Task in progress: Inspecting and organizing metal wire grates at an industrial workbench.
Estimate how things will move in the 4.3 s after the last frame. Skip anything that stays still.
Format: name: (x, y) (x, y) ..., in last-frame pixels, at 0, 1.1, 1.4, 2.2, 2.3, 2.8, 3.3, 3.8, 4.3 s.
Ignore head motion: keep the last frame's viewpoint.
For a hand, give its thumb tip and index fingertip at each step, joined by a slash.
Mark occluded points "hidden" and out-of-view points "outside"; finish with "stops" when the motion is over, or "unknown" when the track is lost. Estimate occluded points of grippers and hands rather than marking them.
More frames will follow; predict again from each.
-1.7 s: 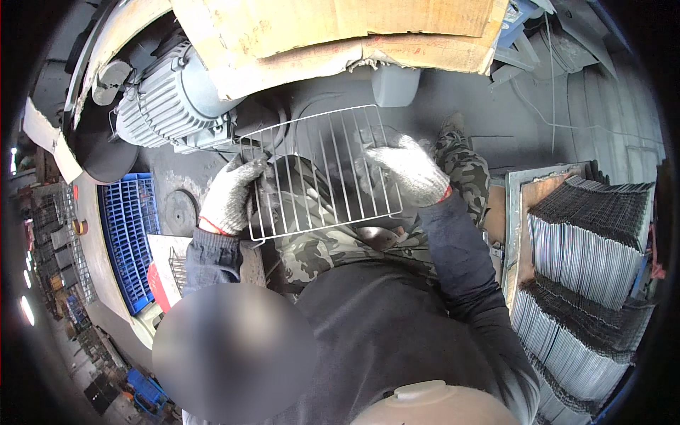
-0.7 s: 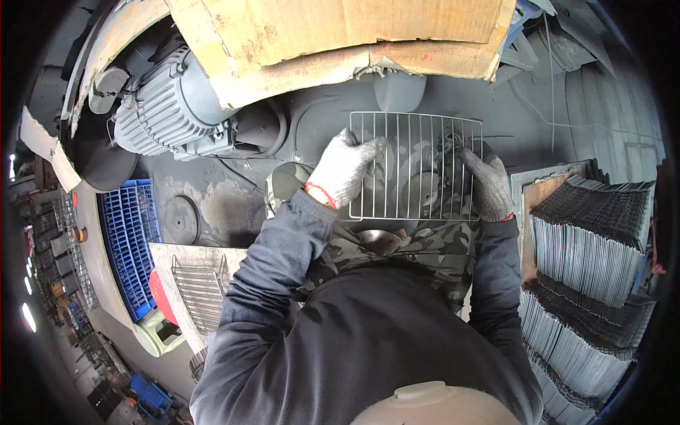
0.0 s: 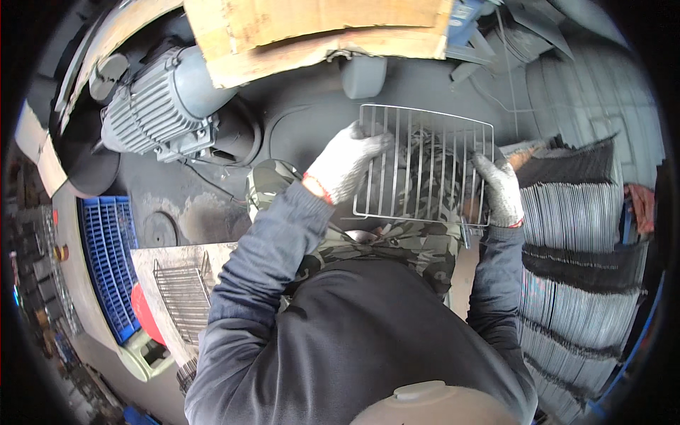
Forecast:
metal wire grate: (425, 165) (392, 188) (390, 183) (382, 135) (388, 131) (348, 145) (399, 181) (380, 187) (376, 191)
left hand: (388, 139)/(388, 131) (348, 187)/(344, 174) (343, 190)/(343, 177) (358, 124)/(344, 121) (364, 119)/(351, 115) (317, 141)/(309, 141) (363, 183)/(348, 163) (346, 194)/(327, 179) (339, 199)/(317, 189)
right hand: (480, 156)/(472, 147) (444, 193)/(446, 176) (436, 186)/(439, 169) (418, 125)/(419, 117) (420, 121)/(420, 114) (381, 127)/(383, 122) (441, 186)/(449, 172) (429, 186)/(437, 166) (460, 184)/(448, 171)

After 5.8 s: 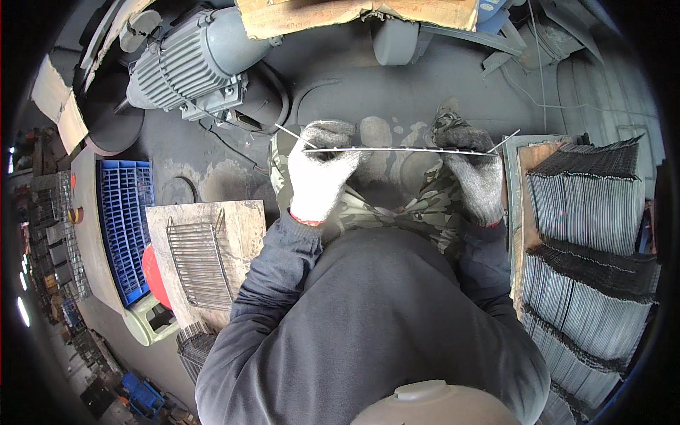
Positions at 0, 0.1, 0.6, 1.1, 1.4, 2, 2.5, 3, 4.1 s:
metal wire grate: (397, 150) (398, 148) (401, 140) (656, 190) (640, 180) (638, 179) (637, 181) (639, 179) (639, 168)
left hand: (361, 153)/(346, 136) (364, 153)/(348, 138) (362, 138)/(352, 114) (380, 155)/(373, 152) (383, 155)/(376, 153) (380, 156)/(375, 154) (376, 157)/(371, 155) (375, 158)/(370, 155) (372, 166)/(368, 156)
right hand: (444, 154)/(449, 136) (445, 154)/(450, 136) (487, 163)/(489, 148) unknown

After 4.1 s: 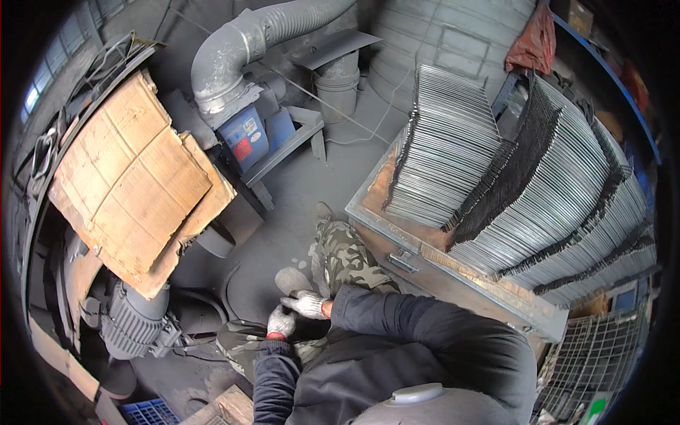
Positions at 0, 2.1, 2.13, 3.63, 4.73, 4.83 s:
left hand: (296, 310)/(291, 305) (304, 312)/(295, 306) (304, 312)/(295, 306) (220, 398)/(211, 401) outside outside
right hand: (282, 298)/(289, 301) (287, 311)/(302, 309) (286, 311)/(302, 309) (297, 301)/(293, 302) stops

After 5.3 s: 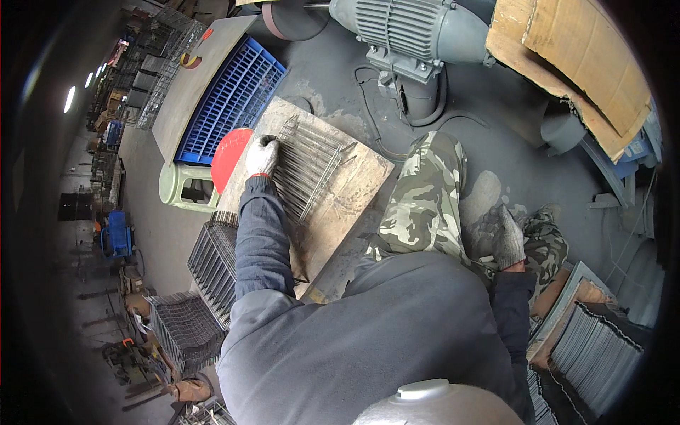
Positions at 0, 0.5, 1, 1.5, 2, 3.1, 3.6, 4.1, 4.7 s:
metal wire grate: (305, 170) (301, 168) (292, 168) (296, 176) (293, 179) (295, 175) (287, 175) stops
left hand: (275, 140)/(274, 139) (271, 141)/(269, 139) (262, 137)/(259, 134) (267, 142)/(268, 142) (268, 146)/(268, 142) (269, 149)/(270, 146) (265, 146)/(267, 143) stops

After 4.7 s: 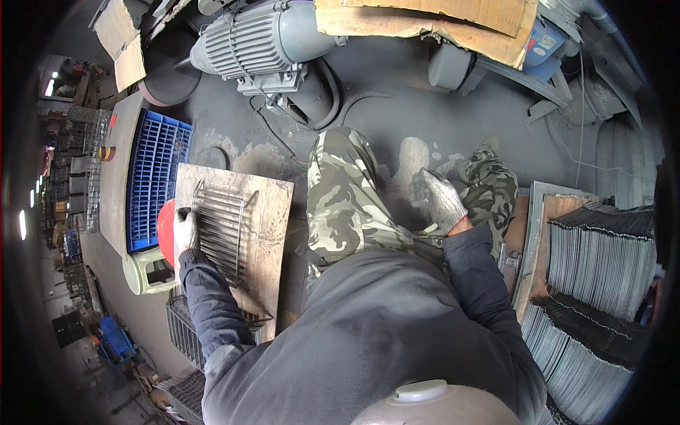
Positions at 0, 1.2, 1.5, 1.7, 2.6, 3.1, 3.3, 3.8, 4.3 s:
metal wire grate: (219, 231) (218, 235) (213, 232) (210, 232) (401, 179) (455, 144) (464, 140) (447, 135) (448, 140)
left hand: (191, 212)/(191, 208) (190, 216)/(191, 213) (184, 209)/(184, 208) (175, 208)/(177, 207) (392, 134)/(396, 99) (425, 122)/(419, 119) (435, 116)/(431, 115) (413, 115)/(408, 118) (392, 136)/(380, 124)
right hand: (427, 174)/(415, 175) (422, 175)/(413, 176) (425, 176)/(418, 175) (426, 172)/(416, 173) (434, 158)/(432, 153) (498, 140)/(492, 137) (505, 136)/(499, 137) (489, 128)/(483, 129) (484, 129)/(472, 125)

